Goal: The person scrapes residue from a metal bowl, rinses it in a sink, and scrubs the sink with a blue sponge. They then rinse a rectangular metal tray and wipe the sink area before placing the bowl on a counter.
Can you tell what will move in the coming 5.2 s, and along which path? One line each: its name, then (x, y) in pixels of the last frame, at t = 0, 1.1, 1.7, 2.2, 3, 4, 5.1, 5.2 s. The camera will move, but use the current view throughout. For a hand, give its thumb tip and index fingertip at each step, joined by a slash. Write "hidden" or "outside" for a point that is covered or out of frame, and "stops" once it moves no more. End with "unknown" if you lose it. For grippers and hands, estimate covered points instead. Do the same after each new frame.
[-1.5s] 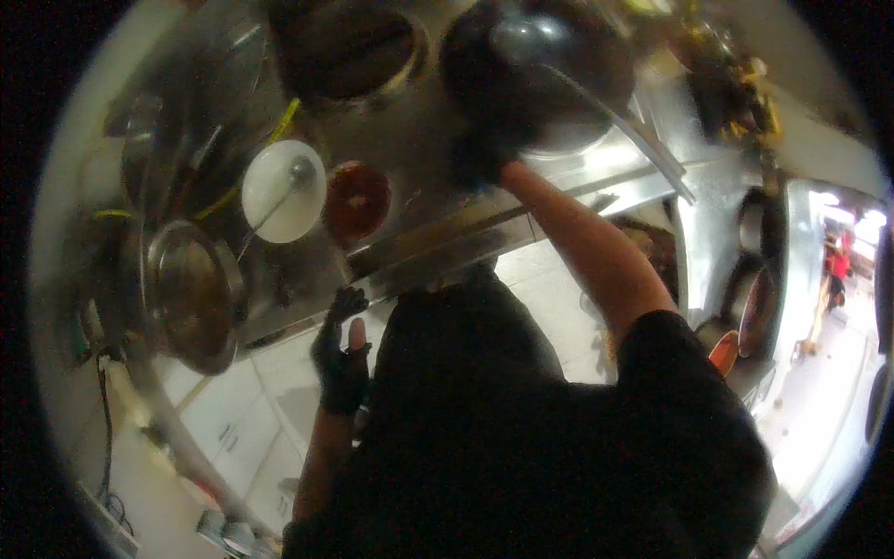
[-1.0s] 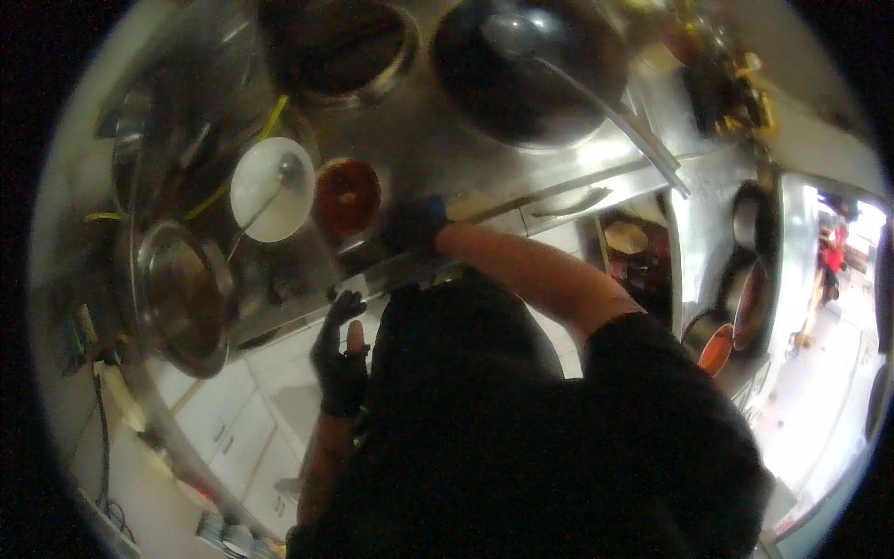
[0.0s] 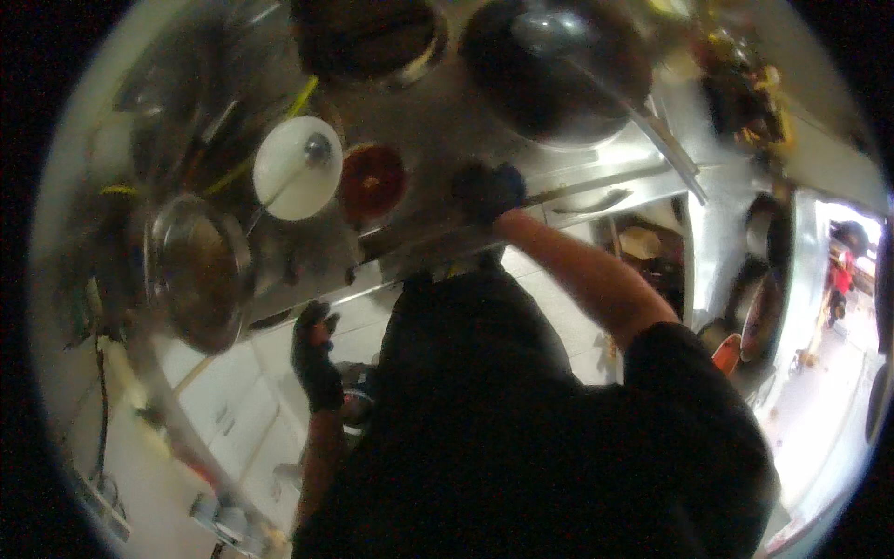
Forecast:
blue cleaning cloth: (496, 186) (558, 166) (537, 187) (583, 153) (545, 159) (532, 214) (546, 223) (563, 226)
left hand: (318, 325)/(316, 306) (352, 302)/(352, 282) (336, 304)/(335, 280) (348, 297)/(349, 278) (338, 309)/(338, 290) (352, 303)/(348, 291) (441, 293)/(441, 277) (453, 296)/(449, 276)
right hand: (451, 184)/(463, 178) (543, 165)/(551, 163) (505, 179)/(510, 173) (576, 158)/(580, 156) (531, 153)/(520, 149) (527, 223)/(535, 200) (554, 234)/(538, 213) (563, 229)/(556, 212)

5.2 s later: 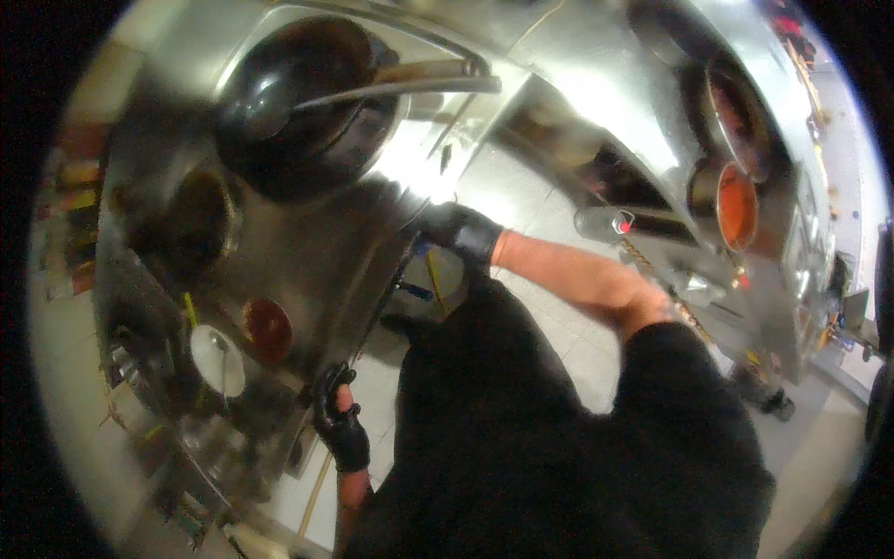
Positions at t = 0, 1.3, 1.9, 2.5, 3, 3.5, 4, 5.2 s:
blue cleaning cloth: (426, 233) (459, 132) (490, 129) (342, 285) (379, 197) (236, 447) (292, 473) (292, 473)
large metal bowl: (221, 450) (221, 450) (221, 450) (225, 455) (233, 462) (267, 488) (291, 475) (301, 484)
white bowl with small ladle: (217, 359) (217, 359) (217, 359) (217, 359) (217, 359) (217, 359) (221, 358) (273, 237)
left hand: (344, 386)/(338, 369) (347, 386)/(346, 370) (278, 475)/(277, 454) (277, 476)/(272, 463) (282, 482)/(269, 475) (334, 508)/(322, 505) (361, 504)/(365, 500) (383, 509)/(384, 503)
right hand: (428, 236)/(409, 228) (456, 130)/(466, 133) (477, 144)/(472, 136) (333, 307)/(334, 299) (363, 218)/(369, 205) (243, 472)/(227, 466) (243, 331)/(234, 317) (327, 251)/(324, 243)

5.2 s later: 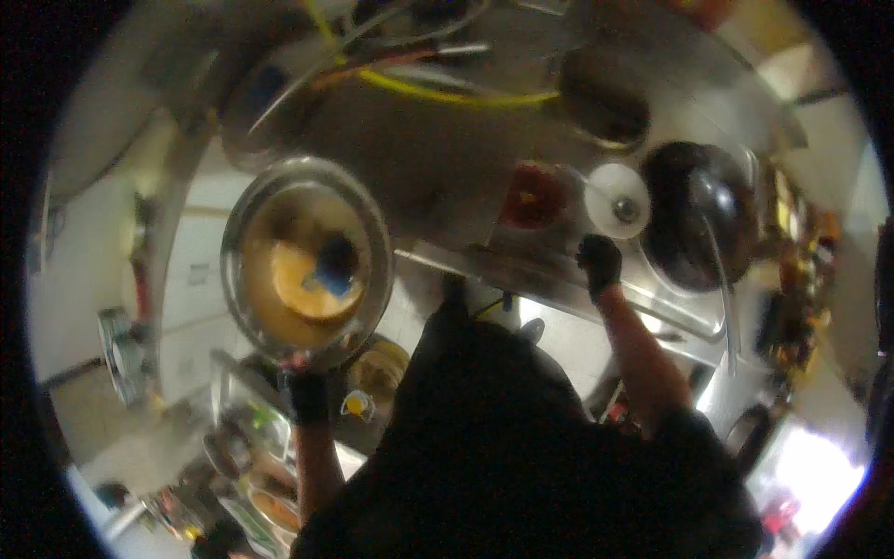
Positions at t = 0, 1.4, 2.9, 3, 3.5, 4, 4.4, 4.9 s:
blue cleaning cloth: (334, 266) (485, 333) (575, 350) (574, 348) hidden hidden hidden hidden
large metal bowl: (307, 263) (471, 350) (602, 393) (602, 392) (598, 392) (589, 389) stops
left hand: (298, 359)/(303, 355) (402, 407)/(405, 408) (576, 395)/(578, 385) (574, 394)/(577, 385) (562, 397)/(566, 388) (534, 402)/(539, 392) (512, 419)/(520, 411) (507, 410)/(515, 402)
right hand: (578, 238)/(579, 228) (486, 367)/(477, 357) (565, 384)/(562, 378) (565, 383)/(561, 377) (556, 386)/(554, 379) (543, 384)/(542, 375) (565, 384)/(563, 374) (563, 386)/(562, 374)

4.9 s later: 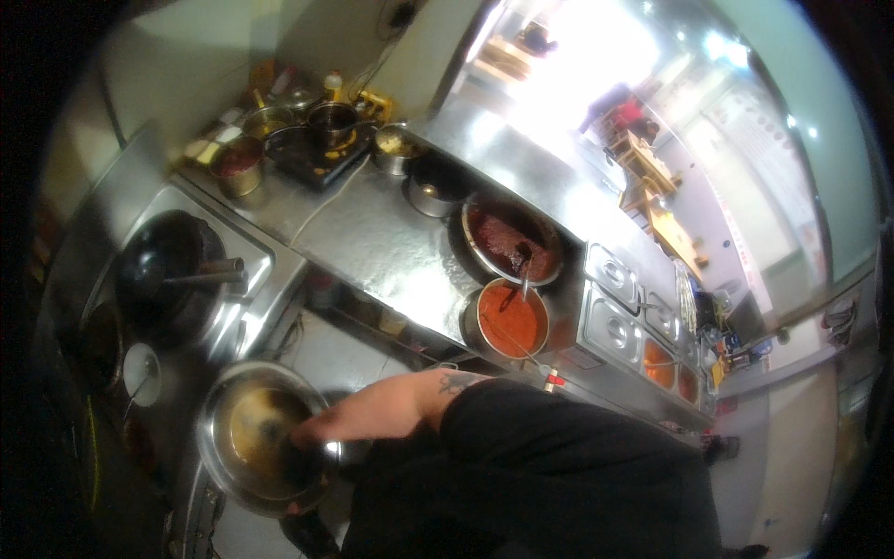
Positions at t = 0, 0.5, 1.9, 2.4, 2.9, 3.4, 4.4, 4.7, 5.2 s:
blue cleaning cloth: hidden hidden (258, 434) (265, 438) (267, 424) (273, 453) (205, 369) (264, 288) (203, 365)
large metal bowl: (267, 437) (269, 442) (282, 425) (273, 431) (270, 434) (269, 442) (255, 519) (261, 511) (265, 507)
left hand: (288, 509)/(289, 498) (288, 498)/(288, 489) (309, 495)/(307, 491) (302, 497)/(294, 488) (300, 499)/(301, 497) (305, 506)/(301, 499) outside/(302, 558) outside outside/(314, 558)
right hand: (286, 446)/(281, 442) (271, 451)/(266, 445) (252, 428)/(242, 426) (249, 426)/(243, 431) (257, 432)/(246, 429) (268, 458)/(253, 459) (210, 382)/(209, 381) (258, 306)/(261, 306) (201, 388)/(197, 385)

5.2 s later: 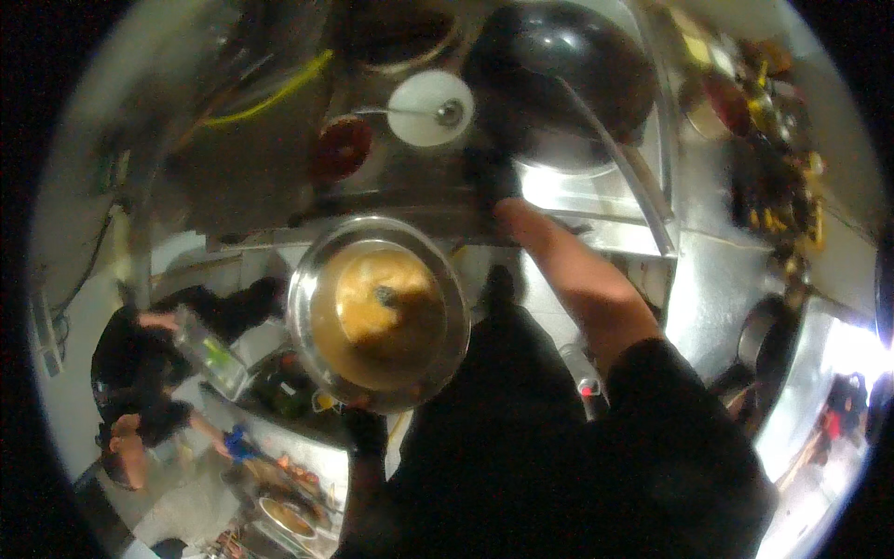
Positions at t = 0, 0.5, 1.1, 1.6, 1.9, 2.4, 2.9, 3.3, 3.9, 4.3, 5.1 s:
blue cleaning cloth: (487, 165) (504, 204) (418, 210) (570, 258) (637, 235) (681, 271) (713, 198) (684, 191) (613, 250) (599, 242) (578, 242)
large metal bowl: (379, 314) (385, 340) (358, 331) (353, 314) (356, 311) (358, 306) (340, 317) (356, 300) (318, 290) (315, 291) (332, 301)
left hand: (355, 402)/(356, 390) (382, 425)/(383, 424) (343, 412)/(342, 398) (321, 396)/(325, 389) (318, 390)/(323, 384) (322, 388)/(327, 385) (337, 383)/(342, 381) (351, 356)/(356, 355) (274, 381)/(278, 386) (262, 371)/(271, 371) (287, 374)/(295, 377)
right hand: (461, 178)/(459, 168) (503, 203)/(496, 201) (417, 214)/(419, 201) (562, 260)/(555, 245) (634, 240)/(628, 238) (685, 268)/(686, 265) (710, 199)/(713, 193) (689, 193)/(687, 189) (624, 248)/(620, 241) (580, 236)/(579, 229) (577, 245)/(581, 242)

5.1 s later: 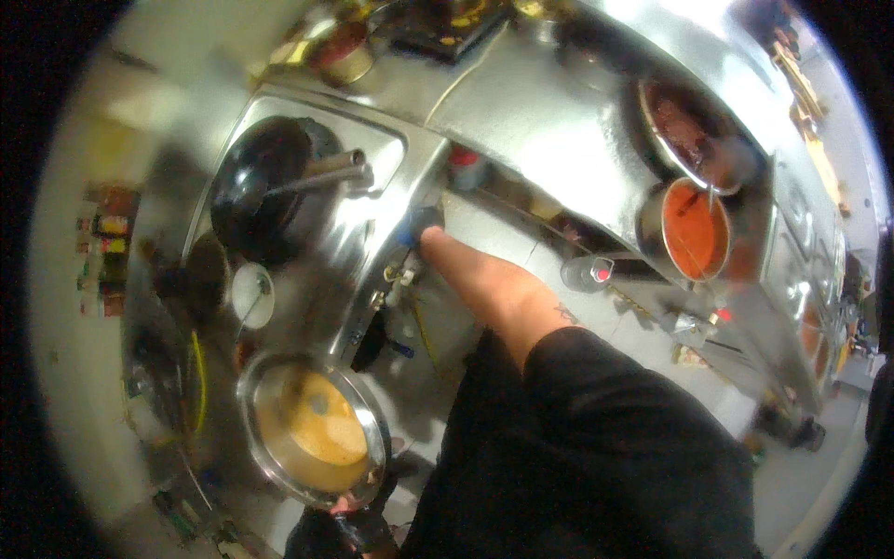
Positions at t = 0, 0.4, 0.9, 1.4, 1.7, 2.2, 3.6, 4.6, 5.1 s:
blue cleaning cloth: (408, 231) (496, 162) (571, 185) (576, 306) (638, 421) (687, 503) (807, 525) outside outside
large metal bowl: (313, 429) (303, 382) (292, 287) (351, 188) (543, 173) (808, 387) (809, 495) outside outside
left hand: (333, 493)/(341, 491) (320, 449)/(327, 442) (299, 389)/(306, 375) (289, 288)/(306, 270) (338, 322)/(374, 277) (772, 473)/(764, 442) (821, 475)/(819, 474) (782, 542)/(783, 542) outside
right hand: (408, 233)/(411, 228) (494, 159)/(491, 161) (564, 178)/(563, 179) (575, 303)/(570, 294) (648, 413)/(647, 404) (701, 501)/(702, 492) (814, 519)/(811, 519) outside outside

